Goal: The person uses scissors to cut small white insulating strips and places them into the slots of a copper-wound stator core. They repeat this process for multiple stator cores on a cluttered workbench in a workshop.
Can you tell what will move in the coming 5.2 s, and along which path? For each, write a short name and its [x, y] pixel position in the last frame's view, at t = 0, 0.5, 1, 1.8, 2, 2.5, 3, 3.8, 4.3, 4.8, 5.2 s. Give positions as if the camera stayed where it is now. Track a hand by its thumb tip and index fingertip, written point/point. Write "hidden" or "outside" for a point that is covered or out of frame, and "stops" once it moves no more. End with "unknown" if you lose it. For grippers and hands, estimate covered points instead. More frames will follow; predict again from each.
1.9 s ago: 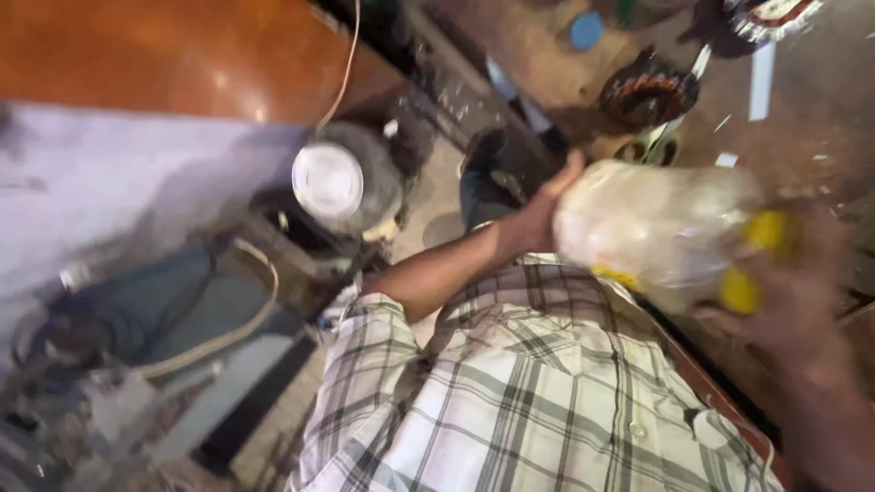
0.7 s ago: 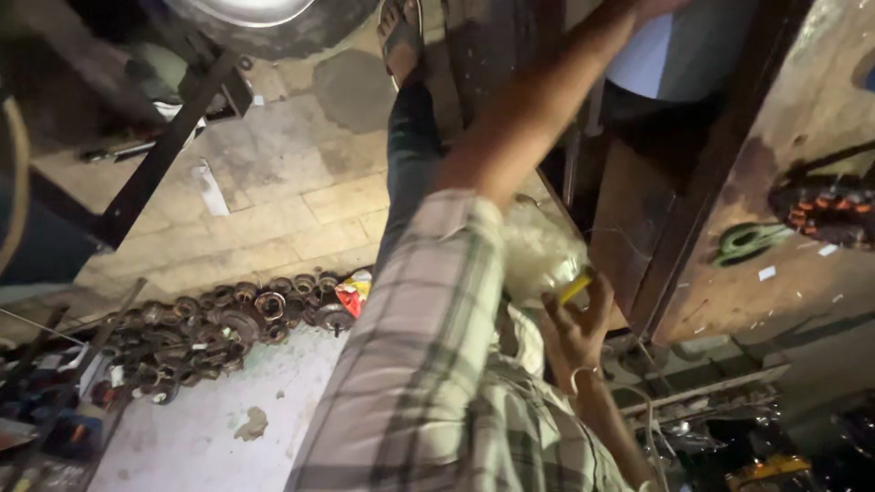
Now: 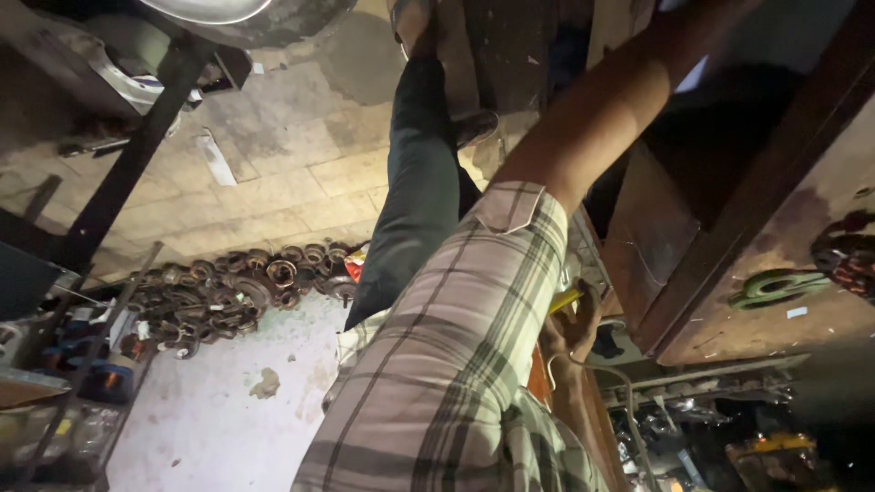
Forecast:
clear plastic jar with yellow lid: [567, 280] [434, 180] [448, 172] [472, 159] [493, 152] hidden hidden hidden hidden hidden hidden
clear plastic jar of insulation pieces: hidden hidden hidden hidden outside [355, 302] outside outside outside outside outside
round red-brown jar lid: hidden hidden hidden hidden hidden [449, 315] outside outside outside stops
curled white insulation sheet: [711, 71] [643, 55] [682, 67] [682, 67] hidden hidden hidden hidden hidden hidden hidden
left hand: [745, 56]/outside [803, 27]/outside outside [534, 4]/outside [380, 37]/outside [298, 299]/[275, 232] outside [707, 484]/outside [708, 472]/outside [709, 479]/outside [712, 465]/outside
right hand: [537, 313]/[584, 285] [505, 258]/[540, 220] [490, 269]/[523, 225] [499, 217]/[498, 194] [538, 166]/[524, 134] [425, 348]/[497, 288] outside outside [695, 486]/outside [766, 382]/[779, 377] [775, 473]/[815, 478]

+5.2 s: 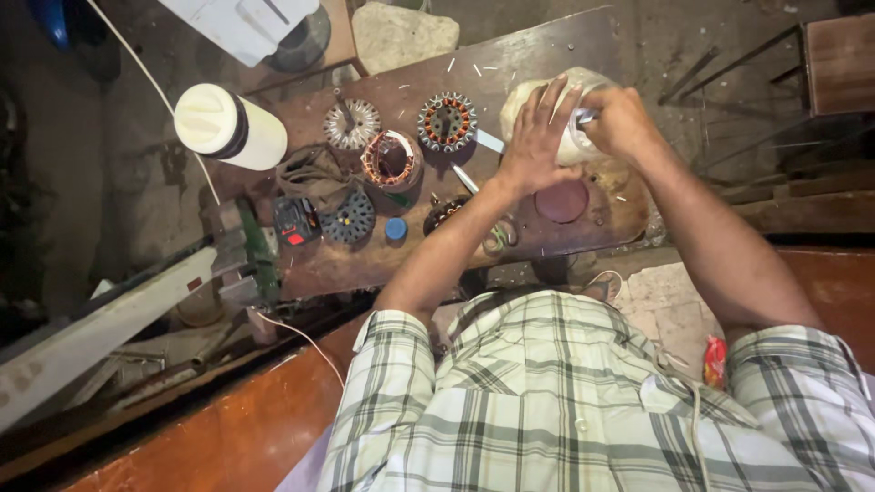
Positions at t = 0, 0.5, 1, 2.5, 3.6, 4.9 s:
clear plastic jar of insulation pieces: [554, 116] [544, 91] [540, 109] stops
green-handled scissors: [487, 216] [487, 216] [487, 216] [512, 250] [487, 167] [487, 167]
dark copper-wound stator with shaft: [448, 216] [448, 216] [448, 216] [448, 216] [448, 216] [470, 193]
bunch of white insulation paper pieces: [585, 118] [623, 134] [575, 172] stops
small white insulation piece: hidden hidden hidden [492, 219] [476, 235] [474, 181]
left hand: [580, 170]/[574, 87] [551, 114]/[512, 41] [517, 168]/[484, 129] [488, 224]/[487, 212] [472, 234]/[478, 228] [473, 191]/[481, 180]
right hand: [588, 122]/[578, 101] [619, 138]/[618, 125] [583, 191]/[580, 173] [513, 295]/[508, 227] [481, 252]/[474, 233] [477, 188]/[481, 183]

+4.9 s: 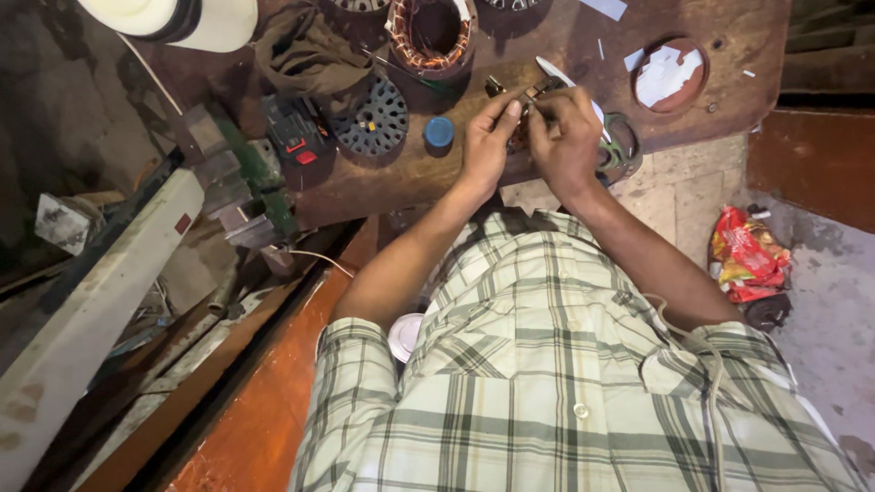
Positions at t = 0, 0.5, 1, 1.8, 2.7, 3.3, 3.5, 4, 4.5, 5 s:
green-handled scissors: [603, 131] [603, 131] [597, 115] [591, 181] [605, 111] stops
dark copper-wound stator with shaft: [520, 116] [538, 111] [538, 119] [538, 119] [538, 119] [518, 119] [517, 116] [519, 113] [530, 108] [511, 81]
bunch of white insulation paper pieces: [666, 74] [666, 74] [666, 74] [666, 74] [666, 74] [666, 74] [666, 74] [666, 74] [666, 74] [643, 86]
small white insulation piece: [530, 104] [547, 111] [526, 100] [546, 118] [543, 164] [532, 106] [525, 105] hidden hidden hidden
left hand: [517, 108]/[527, 91] [528, 110]/[526, 85] [522, 105]/[522, 89] [539, 121]/[539, 106] [533, 172]/[536, 159] [501, 114]/[501, 94] [503, 104]/[513, 86] [503, 107]/[516, 88] [516, 102]/[503, 85] [493, 64]/[487, 45]
right hand: [533, 113]/[539, 107] [548, 127]/[556, 113] [587, 165]/[604, 127] [567, 210]/[585, 140] [574, 183]/[579, 141] [538, 124]/[541, 115] [532, 110]/[537, 103] [527, 116]/[533, 99] [655, 59]/[665, 20] [646, 72]/[649, 57]

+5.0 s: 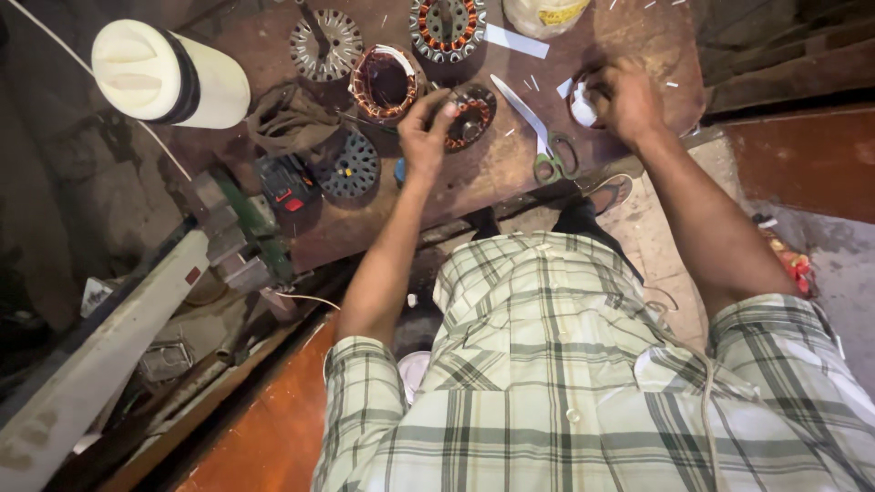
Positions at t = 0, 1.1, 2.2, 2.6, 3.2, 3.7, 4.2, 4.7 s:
green-handled scissors: [541, 137] [541, 137] [548, 129] [569, 182] [579, 148] [667, 162] [838, 179] [799, 80]
dark copper-wound stator with shaft: [465, 118] [497, 129] stops
bunch of white insulation paper pieces: [584, 104] [619, 107] stops
small white insulation piece: hidden hidden [516, 153] [524, 147] [513, 154] [490, 172] hidden hidden
left hand: [452, 108]/[446, 94] [597, 111]/[597, 98] [518, 155]/[518, 145] [522, 151]/[522, 142] [515, 156]/[513, 145] [489, 183]/[485, 168] [499, 217]/[495, 207] unknown
right hand: [590, 93]/[590, 81] [625, 97]/[621, 90] [557, 166]/[565, 140] [560, 225]/[556, 159] [560, 200]/[566, 138] [634, 217]/[636, 149] [801, 208]/[791, 180] [756, 131]/[756, 104]

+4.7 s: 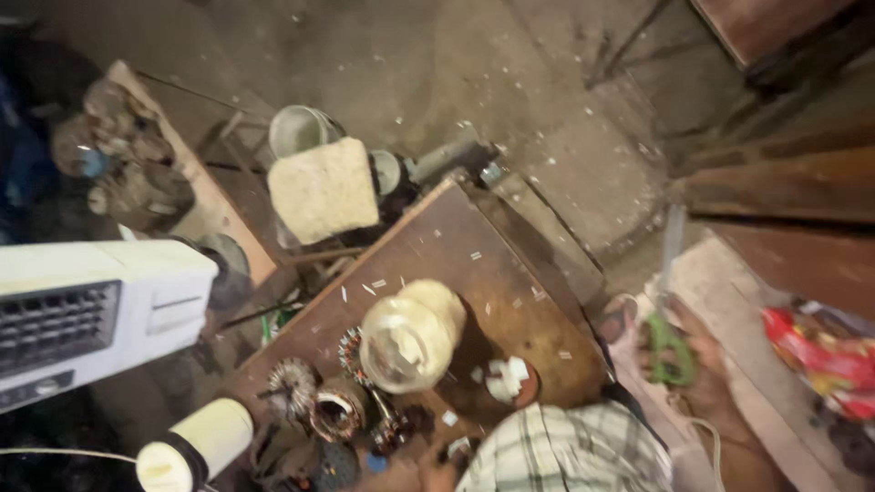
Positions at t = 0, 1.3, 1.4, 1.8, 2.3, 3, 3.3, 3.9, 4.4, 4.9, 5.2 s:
green-handled scissors: [666, 314] [462, 480] [465, 487] [476, 475] [497, 427] [474, 445] [529, 412] [571, 402] [521, 435] [489, 462] [476, 471]
small white insulation piece: hidden [443, 421] [448, 423] [466, 406] [460, 366] [463, 389] hidden hidden hidden hidden hidden
white insulation strip: hidden hidden hidden hidden hidden hidden hidden hidden [475, 371] [464, 386] [463, 394]
right hand: [663, 348]/[666, 303] outside/[457, 444] outside/[456, 447] outside/[472, 436] [514, 460]/[504, 394] [497, 470]/[480, 406] [531, 428]/[536, 368] [564, 418]/[580, 362] [538, 454]/[532, 395] [521, 476]/[500, 407] [508, 482]/[487, 411]

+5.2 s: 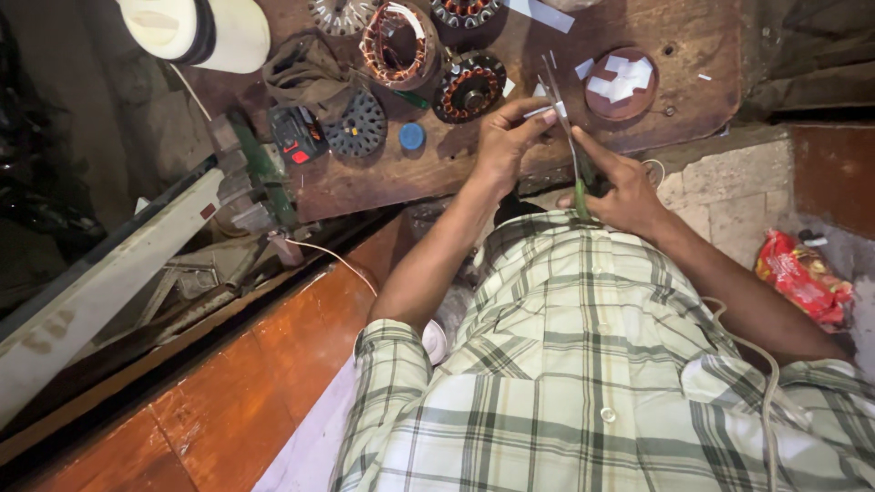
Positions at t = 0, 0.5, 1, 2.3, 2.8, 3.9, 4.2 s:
green-handled scissors: [573, 153] [595, 149] [574, 160] [571, 153] [665, 95] [642, 88] [642, 88]
white insulation strip: [544, 111] [531, 110] [542, 114] [551, 114] [540, 155] [478, 90] [466, 82]
left hand: [551, 117]/[552, 104] [538, 112]/[538, 102] [543, 117]/[545, 107] [543, 120]/[547, 109] [541, 158]/[540, 138] [455, 79]/[459, 64] [463, 85]/[470, 73]
right hand: [560, 207]/[576, 126] [573, 190]/[598, 126] [560, 208]/[573, 138] [554, 206]/[570, 130] [631, 147]/[647, 109] [484, 100]/[487, 90] [473, 93]/[475, 86]

